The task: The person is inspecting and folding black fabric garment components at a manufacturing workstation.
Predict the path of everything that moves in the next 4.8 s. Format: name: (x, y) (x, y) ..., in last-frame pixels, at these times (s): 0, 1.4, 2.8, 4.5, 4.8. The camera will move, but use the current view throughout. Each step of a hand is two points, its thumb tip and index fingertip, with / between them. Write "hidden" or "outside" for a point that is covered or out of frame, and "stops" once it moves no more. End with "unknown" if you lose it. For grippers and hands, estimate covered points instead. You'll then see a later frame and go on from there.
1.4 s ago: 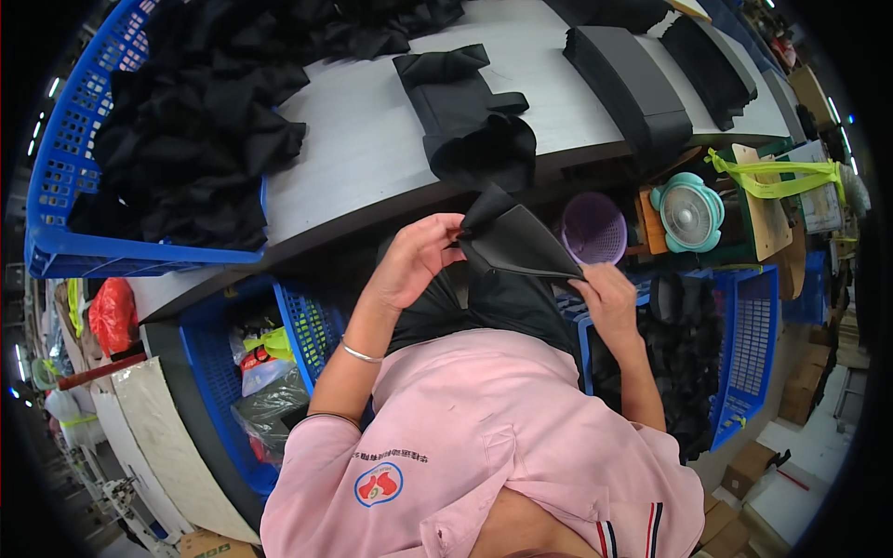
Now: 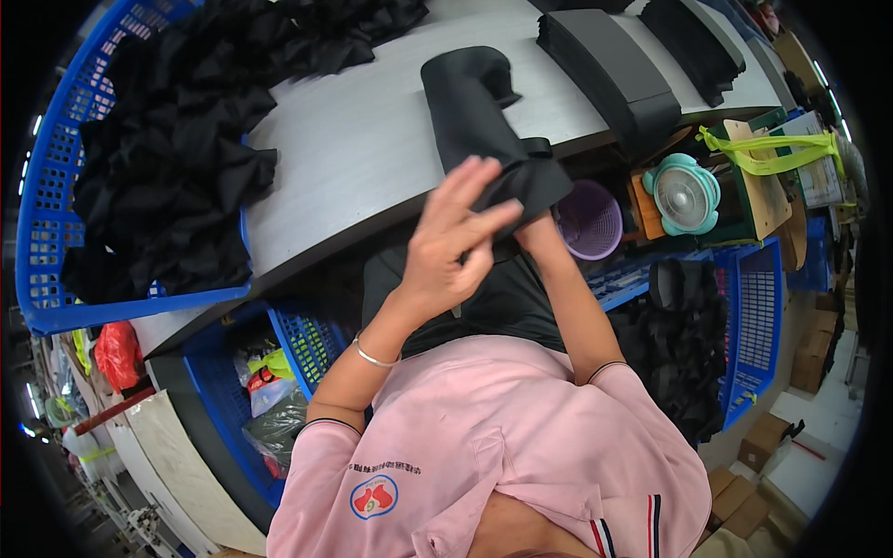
black fabric cover with strap loop: (488, 137) (481, 144) (446, 143) (436, 242) (446, 244)
left hand: (470, 241)/(499, 208) (458, 234)/(435, 183) (461, 245)/(464, 245) (428, 244)/(428, 232) (427, 243)/(431, 227)
right hand: (490, 186)/(489, 159) (500, 157)/(486, 151) (435, 219)/(433, 205) (495, 209)/(498, 212) (486, 236)/(475, 228)

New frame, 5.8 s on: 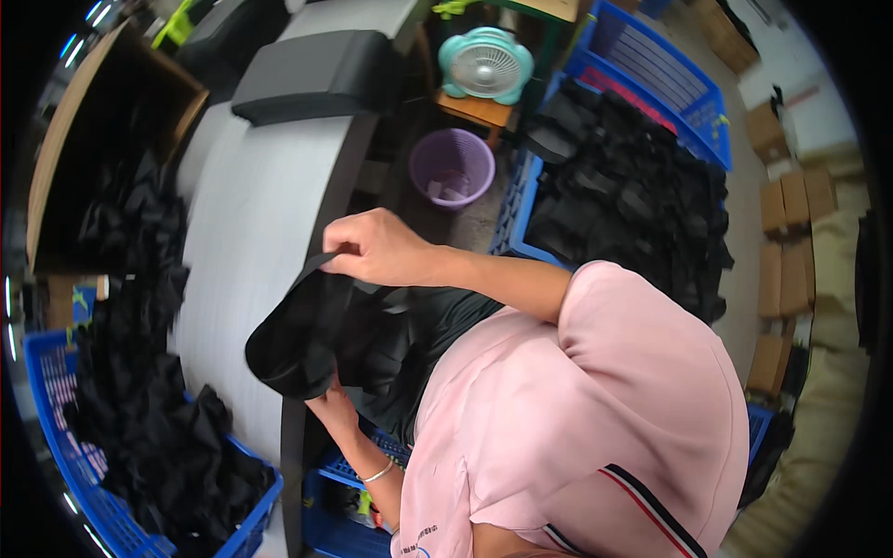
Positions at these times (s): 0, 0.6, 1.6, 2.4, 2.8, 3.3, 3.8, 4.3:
black fabric cover with strap loop: (335, 335) (463, 193) (563, 129) hidden hidden hidden hidden hidden
black fabric cover with strap loop: hidden hidden hidden (161, 282) (181, 305) (221, 367) (229, 353) (303, 294)
left hand: (328, 356)/(321, 344) (392, 293)/(378, 269) (399, 348)/(395, 339) (210, 281)/(197, 280) (240, 303)/(218, 297) (303, 368)/(251, 395) (278, 353)/(245, 332) (406, 323)/(398, 317)
right hand: (329, 266)/(342, 254) (518, 209)/(516, 194) (556, 140)/(577, 122) (497, 198)/(487, 172) (336, 276)/(313, 244) (272, 300)/(239, 310) (316, 346)/(295, 343) (317, 264)/(305, 256)

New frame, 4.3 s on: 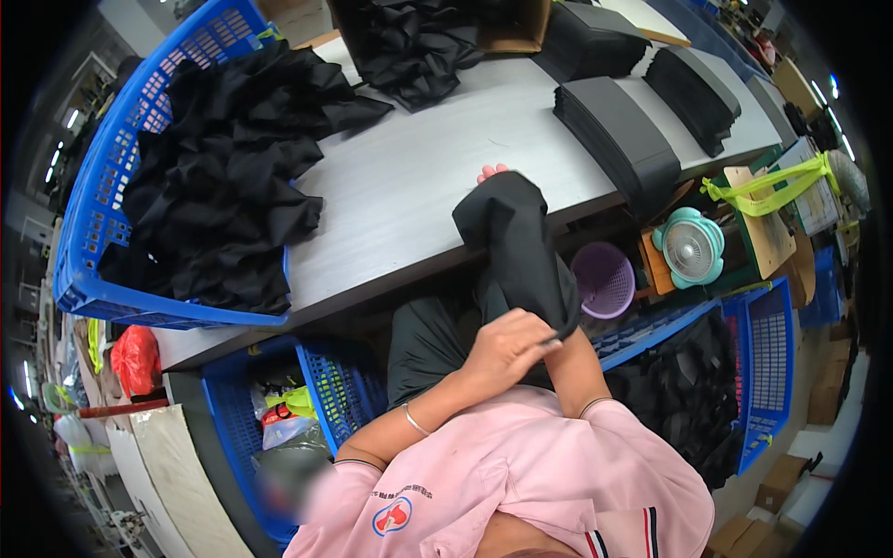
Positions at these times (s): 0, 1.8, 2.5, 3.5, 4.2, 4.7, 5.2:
black fabric cover with strap loop: (519, 251) (470, 321) (411, 309) (420, 232) (465, 162) (459, 167) (460, 191)
left hand: (548, 342)/(548, 333) (517, 238)/(525, 225) (418, 253)/(432, 233) (393, 255)/(407, 239) (427, 186)/(431, 179) (459, 225)/(454, 206) (452, 255)/(453, 229)
right hand: (510, 239)/(506, 225) (434, 325)/(429, 329) (496, 283)/(488, 286) (514, 221)/(520, 218) (488, 191)/(473, 192) (473, 221)/(463, 207) (500, 221)/(504, 211)

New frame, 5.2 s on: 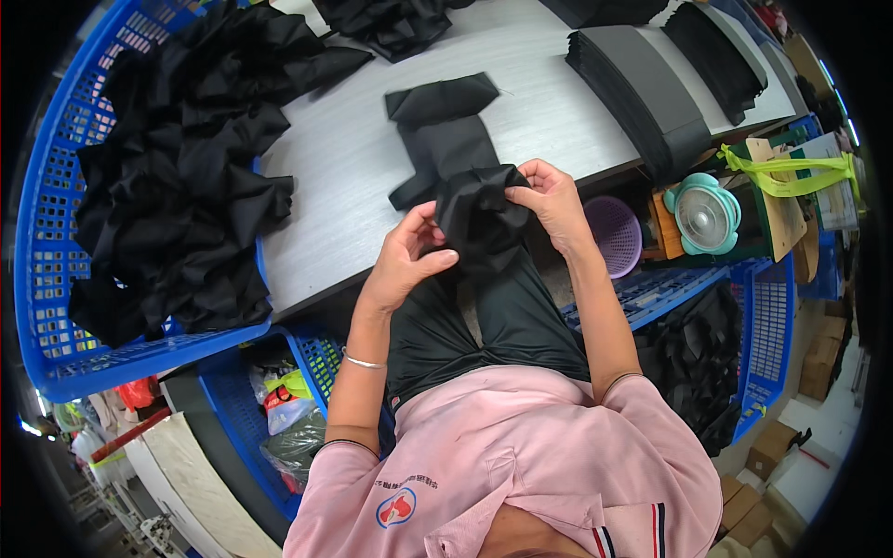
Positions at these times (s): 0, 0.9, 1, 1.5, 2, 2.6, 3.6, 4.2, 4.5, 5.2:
black fabric cover with strap loop: (458, 170) (461, 155) (461, 144) (470, 146) (470, 146) (470, 146) (470, 146) (464, 156) (474, 157) (500, 160)
flat black insert panel: hidden hidden hidden (648, 80) (632, 103) (493, 281) (581, 255) (507, 212) (587, 202) (597, 205)
left hand: (449, 240)/(448, 206) (434, 202)/(435, 181) (408, 187)/(410, 171) (429, 195)/(412, 166) (523, 268)/(527, 226) (511, 285)/(515, 249) (441, 222)/(433, 205) (442, 215)/(432, 189) (434, 209)/(422, 184) (436, 215)/(425, 184)
right hand: (505, 194)/(508, 180) (490, 176)/(498, 177) (504, 177)/(511, 169) (646, 117)/(660, 98) (631, 174)/(637, 174) (551, 335)/(559, 318) (599, 290)/(585, 272) (523, 229)/(516, 210) (590, 232)/(574, 210) (592, 226)/(574, 208)

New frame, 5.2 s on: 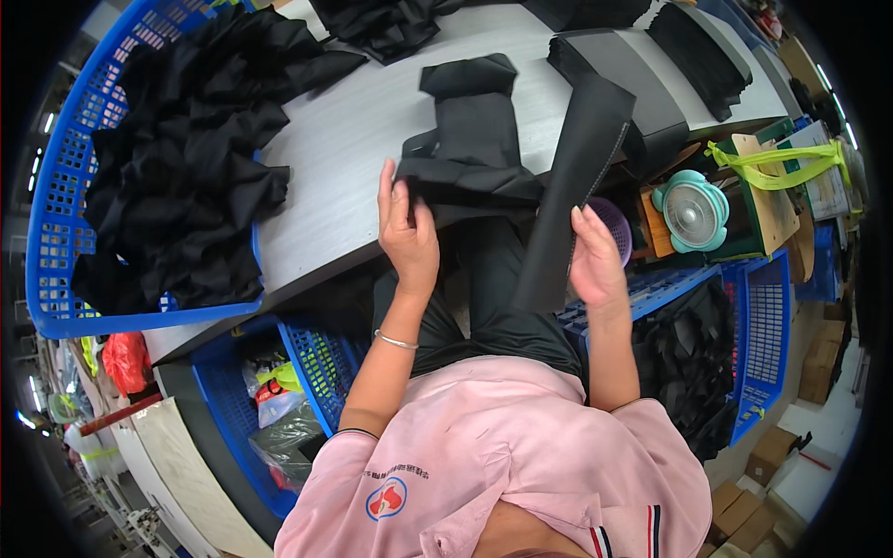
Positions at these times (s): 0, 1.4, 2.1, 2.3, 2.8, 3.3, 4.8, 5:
black fabric cover with strap loop: (472, 139) (519, 181) (510, 182) (508, 183) (503, 182) (499, 166) (472, 165) (468, 175)
left hand: (420, 199)/(409, 170) (494, 290)/(483, 231) (478, 259)/(483, 214) (480, 261)/(488, 216) (489, 268)/(482, 215) (459, 269)/(445, 216) (484, 267)/(494, 265) (485, 281)/(492, 267)
right hand: (569, 209)/(551, 193) (530, 214)/(530, 191) (539, 204)/(528, 188) (538, 205)/(524, 190) (535, 201)/(519, 185) (498, 222)/(511, 190) (459, 242)/(456, 235) (457, 241)/(466, 230)

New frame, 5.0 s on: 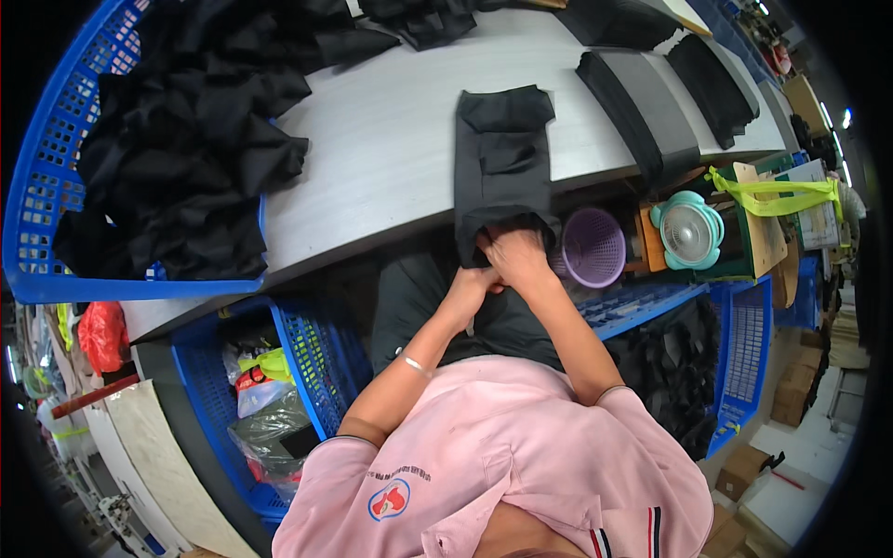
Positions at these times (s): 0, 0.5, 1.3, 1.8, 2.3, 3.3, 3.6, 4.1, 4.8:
black fabric cover with strap loop: (502, 170) (474, 222) (469, 244) (481, 264) (482, 275) (454, 191) (449, 190) (450, 175) (473, 207)
left hand: (496, 279)/(503, 265) (458, 243)/(452, 228) (434, 252)/(440, 248) (429, 251)/(446, 242) (452, 260)/(458, 247) (422, 176)/(421, 151) (454, 173)/(478, 141) (473, 182)/(486, 139) (486, 233)/(491, 210)
right hand: (477, 236)/(486, 226) (490, 363)/(467, 350) (524, 245)/(524, 230) (512, 251)/(516, 255) (503, 256)/(501, 248) (483, 202)/(484, 205) (497, 211)/(497, 204) (506, 215)/(501, 205) (497, 280)/(493, 266)

